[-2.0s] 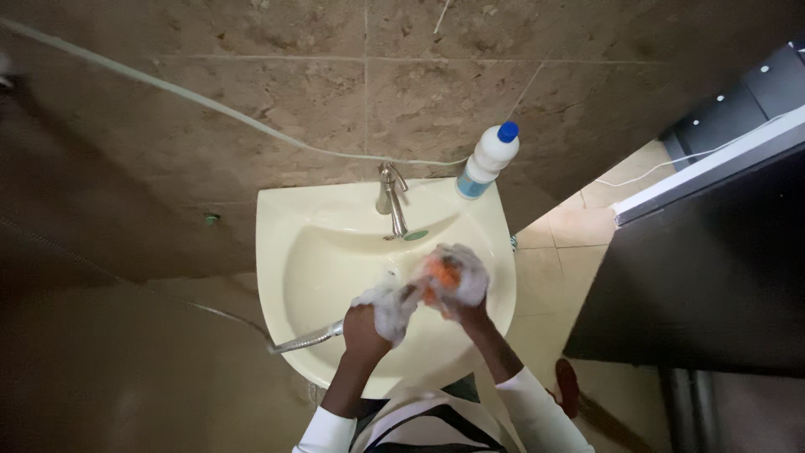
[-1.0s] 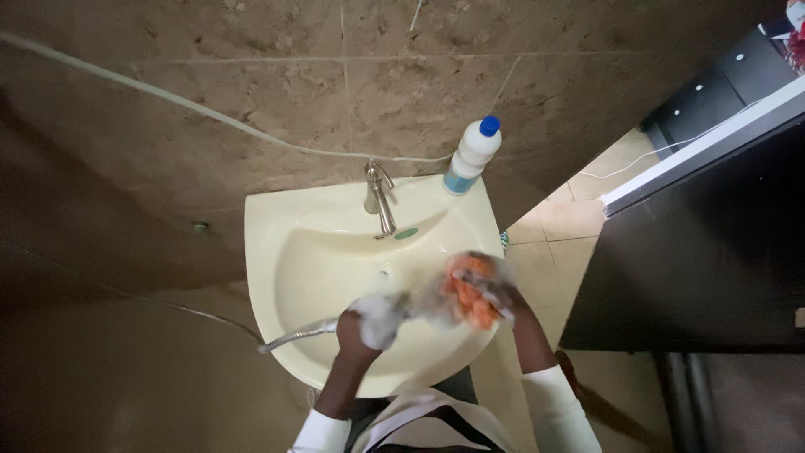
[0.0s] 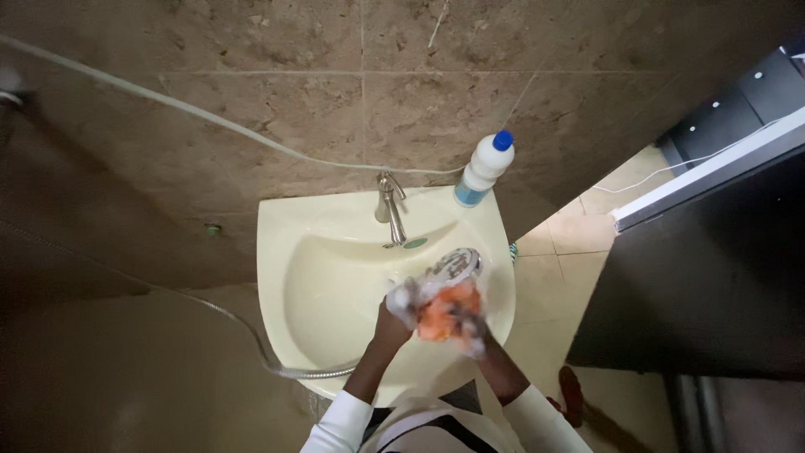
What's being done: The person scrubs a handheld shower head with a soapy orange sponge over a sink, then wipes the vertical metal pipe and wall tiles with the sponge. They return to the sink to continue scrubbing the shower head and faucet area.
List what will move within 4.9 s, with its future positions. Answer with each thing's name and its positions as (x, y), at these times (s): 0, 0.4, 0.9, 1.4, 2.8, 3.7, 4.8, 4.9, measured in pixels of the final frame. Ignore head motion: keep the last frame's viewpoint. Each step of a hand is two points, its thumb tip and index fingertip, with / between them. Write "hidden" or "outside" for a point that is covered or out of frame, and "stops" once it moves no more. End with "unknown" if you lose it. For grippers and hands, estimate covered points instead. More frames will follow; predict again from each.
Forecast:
chrome handheld shower head with hose: (438, 277) (468, 272) (447, 277) (458, 272) (462, 266) (453, 272) (424, 268) (426, 265)
soapy orange sponge: (448, 311) (461, 302) (426, 322) (430, 321) (422, 320) (421, 316) (435, 303) (448, 295)
left hand: (415, 298)/(416, 290) (405, 326)/(400, 320) (399, 338)/(391, 323) (397, 321)/(401, 333) (409, 320)/(410, 309) (386, 312)/(384, 313) (378, 315)/(377, 314) (367, 319)/(366, 312)
right hand: (443, 297)/(435, 276) (459, 277)/(454, 268) (424, 301)/(422, 302) (439, 304)/(429, 294) (422, 298)/(420, 290) (443, 310)/(418, 285) (460, 304)/(432, 276) (471, 298)/(441, 271)

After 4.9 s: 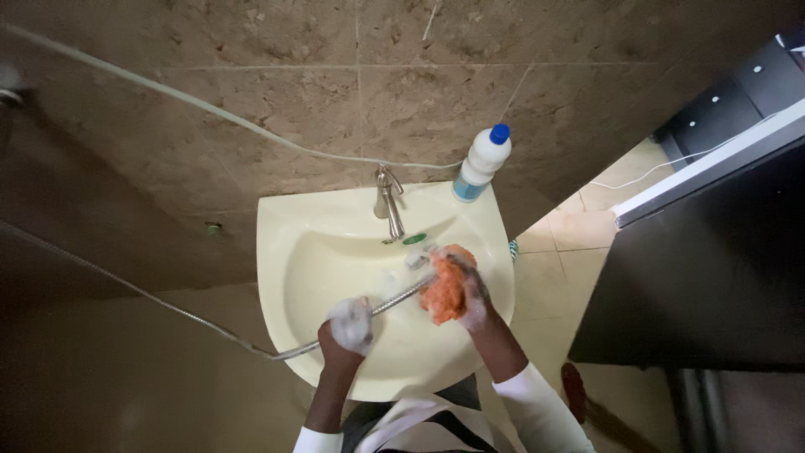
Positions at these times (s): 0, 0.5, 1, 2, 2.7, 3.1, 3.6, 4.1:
chrome handheld shower head with hose: (425, 258) (388, 287) (387, 261) (403, 251) (415, 256) (408, 262) (396, 264) (393, 288)
soapy orange sponge: (447, 286) (445, 321) (450, 289) (454, 290) (471, 294) (470, 307) (441, 296) (421, 305)
left hand: (366, 312)/(366, 306) (364, 312)/(393, 301) (431, 309)/(429, 303) (408, 313)/(408, 309) (441, 316)/(432, 308) (446, 316)/(441, 316) (389, 303)/(384, 296) (395, 329)/(395, 316)
right hand: (469, 289)/(439, 263) (432, 315)/(425, 306) (447, 275)/(437, 267) (468, 268)/(448, 266) (488, 276)/(469, 270) (493, 286)/(467, 274) (453, 266)/(435, 280) (425, 286)/(417, 288)

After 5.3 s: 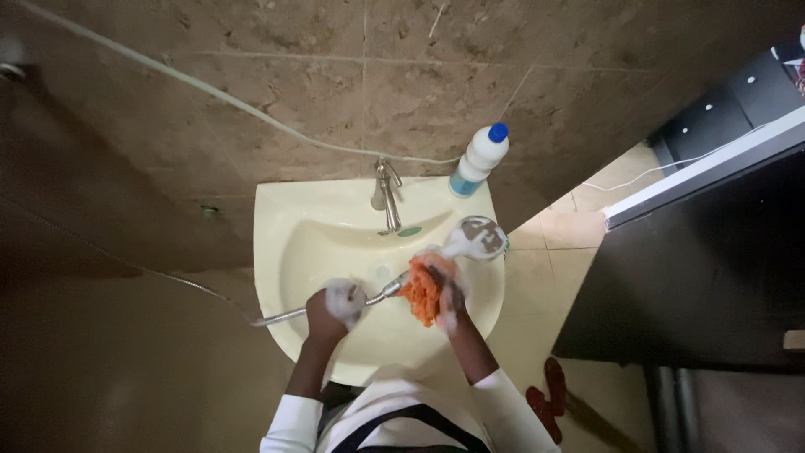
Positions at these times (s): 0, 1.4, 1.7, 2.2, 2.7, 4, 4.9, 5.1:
chrome handheld shower head with hose: (453, 250) (439, 265) (438, 278) (412, 276) (400, 272) (393, 276) (380, 275) (380, 275)
soapy orange sponge: (424, 289) (423, 311) (467, 304) (439, 300) (440, 286) (431, 303) (441, 277) (449, 270)
left hand: (365, 295)/(358, 291) (411, 298)/(390, 290) (392, 296)/(388, 301) (391, 285)/(391, 268) (388, 285)/(375, 291) (379, 293)/(367, 297) (366, 298)/(354, 289) (368, 292)/(360, 291)
right hand: (432, 265)/(419, 260) (412, 292)/(415, 275) (456, 274)/(454, 251) (427, 293)/(429, 271) (437, 268)/(444, 264) (415, 289)/(417, 263) (455, 261)/(445, 245) (447, 270)/(457, 249)

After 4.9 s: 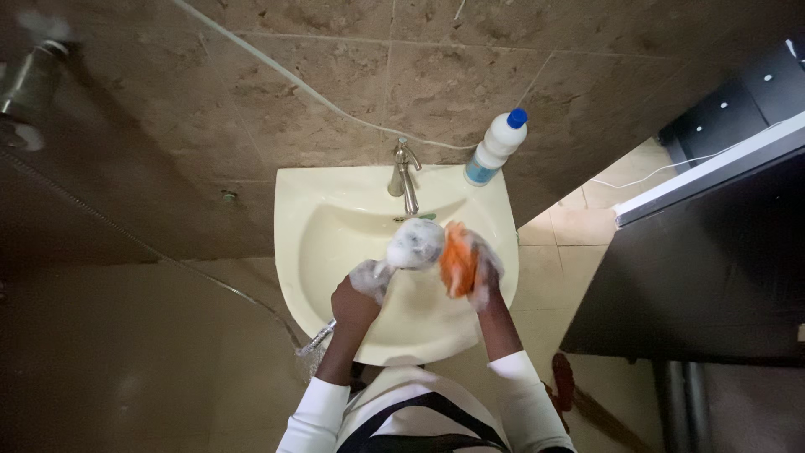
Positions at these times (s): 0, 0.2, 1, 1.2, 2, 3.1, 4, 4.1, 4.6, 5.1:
chrome handheld shower head with hose: (399, 257) (399, 257) (400, 251) (396, 253) (423, 243) (422, 243) (414, 236) (411, 239) (404, 256) (403, 245)
soapy orange sponge: (458, 260) (466, 252) (405, 255) (417, 249) (423, 278) (475, 227) (450, 221) (447, 227) (452, 252) (449, 255)
left hand: (385, 278)/(373, 270) (387, 272)/(379, 272) (385, 278)/(379, 268) (387, 276)/(382, 263) (396, 284)/(391, 261) (396, 279)/(387, 275) (394, 274)/(381, 277) (390, 276)/(376, 278) (398, 272)/(387, 258) (399, 254)/(390, 256)
right hand: (473, 244)/(462, 229) (465, 252)/(475, 233) (414, 259)/(416, 243) (417, 252)/(423, 240) (421, 255)/(413, 251) (493, 232)/(509, 218) (465, 207)/(464, 202) (460, 208)/(456, 206) (450, 242)/(448, 239) (454, 247)/(449, 238)

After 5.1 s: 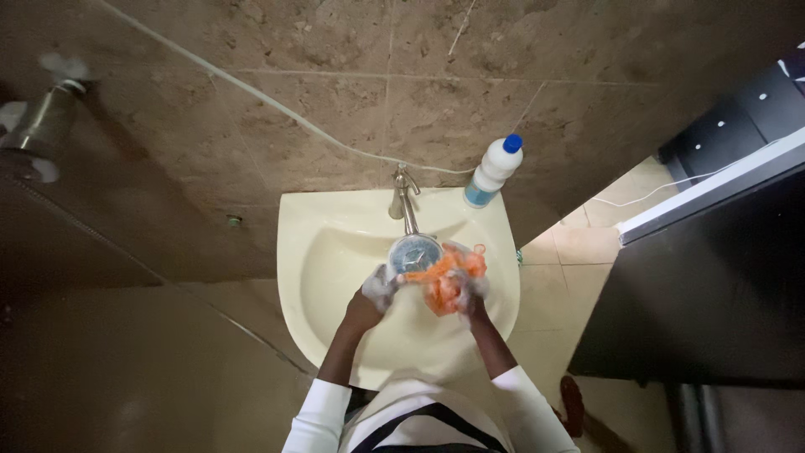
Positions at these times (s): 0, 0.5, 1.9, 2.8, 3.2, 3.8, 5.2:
chrome handheld shower head with hose: (404, 268) (407, 270) (421, 300) (413, 287) (409, 286) (411, 289) (413, 279)
soapy orange sponge: (450, 277) (427, 288) (457, 290) (445, 295) (445, 292) (447, 258) (438, 266)
left hand: (400, 277)/(392, 279) (403, 287)/(397, 289) (395, 315)/(409, 305) (398, 291)/(387, 286) (386, 290)/(380, 294) (410, 287)/(385, 299) (403, 296)/(395, 278)
right hand: (455, 269)/(450, 260) (420, 289)/(416, 281) (456, 266)/(443, 266) (449, 283)/(440, 281) (449, 276)/(441, 272) (434, 262)/(442, 248) (436, 268)/(438, 260)

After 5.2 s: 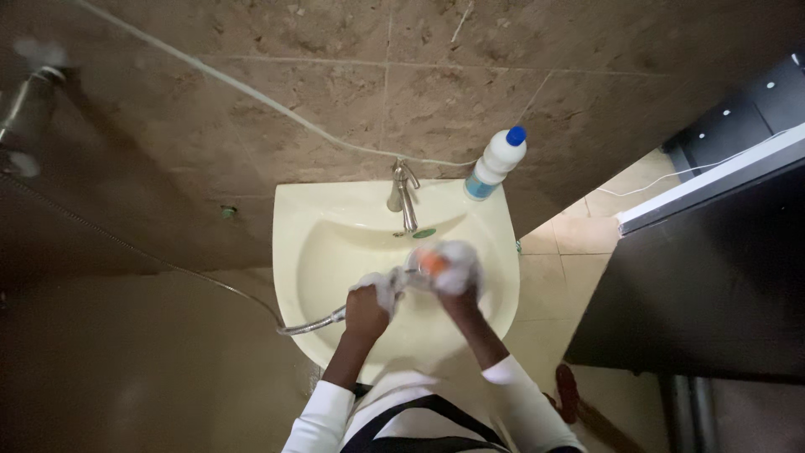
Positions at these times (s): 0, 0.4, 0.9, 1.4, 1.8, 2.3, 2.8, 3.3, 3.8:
chrome handheld shower head with hose: (410, 276) (408, 275) (408, 282) (409, 272) (437, 264) (439, 252) (455, 244) (457, 243) (448, 259)
soapy orange sponge: (435, 263) (424, 279) (415, 287) (459, 278) (430, 297) (415, 301) (414, 303) (419, 301) (436, 291)
left hand: (400, 293)/(392, 275) (397, 289)/(397, 277) (399, 295)/(399, 285) (391, 288)/(390, 283) (409, 301)/(404, 297) (388, 301)/(387, 280) (389, 296)/(387, 287) (391, 299)/(387, 280) (374, 292)/(372, 280)
right hand: (434, 265)/(436, 256) (430, 272)/(431, 262) (419, 273)/(423, 259) (467, 275)/(448, 261) (451, 286)/(426, 270) (431, 277)/(412, 266) (424, 281)/(408, 271) (421, 283)/(407, 274) (441, 265)/(430, 254)

